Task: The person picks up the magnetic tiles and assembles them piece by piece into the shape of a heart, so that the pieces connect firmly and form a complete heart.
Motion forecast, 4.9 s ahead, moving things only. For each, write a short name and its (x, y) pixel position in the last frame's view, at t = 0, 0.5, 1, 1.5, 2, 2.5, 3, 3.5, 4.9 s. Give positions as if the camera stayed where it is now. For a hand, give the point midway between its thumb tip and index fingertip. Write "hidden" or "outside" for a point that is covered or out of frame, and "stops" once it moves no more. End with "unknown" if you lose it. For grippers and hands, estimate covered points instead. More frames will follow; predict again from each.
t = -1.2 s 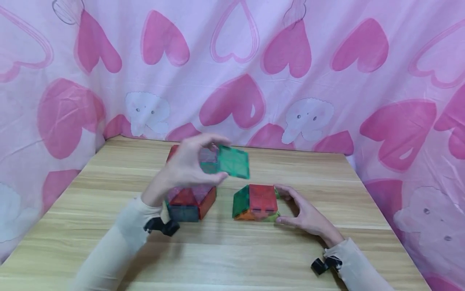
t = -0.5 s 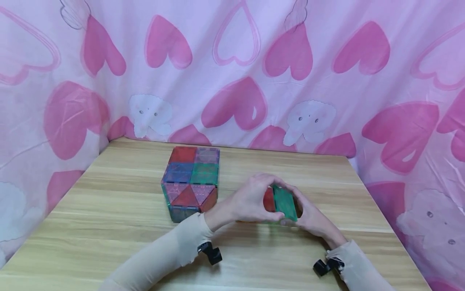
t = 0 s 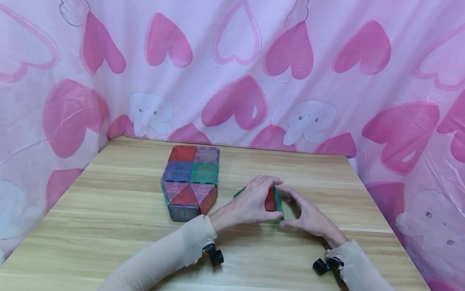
small trapezoid magnetic tile block: (268, 200) (262, 204) (259, 203) (263, 202) (264, 203) (263, 202) (263, 188) (261, 185) (242, 166)
large multicolored magnetic tile block: (191, 181) (191, 181) (191, 181) (191, 181) (191, 181) (191, 181) (190, 180) (198, 184) (208, 184)
left hand: (284, 199) (257, 201) (247, 204) (256, 201) (257, 197) (198, 144) (174, 151) (184, 152) (187, 162)
right hand: (279, 207) (280, 206) (281, 205) (284, 203) (282, 200) (281, 200) (289, 190) (274, 192) (248, 191)

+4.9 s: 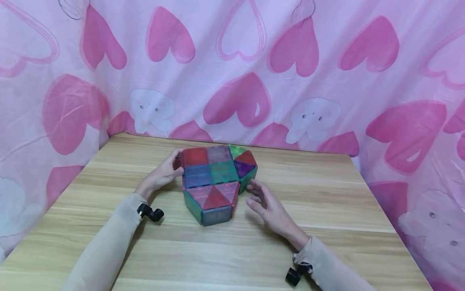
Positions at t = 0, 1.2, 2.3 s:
small trapezoid magnetic tile block: (244, 165) (225, 151) hidden
large multicolored magnetic tile block: (211, 183) (233, 186) hidden
left hand: (189, 160) (194, 173) unknown
right hand: (251, 190) (275, 190) unknown

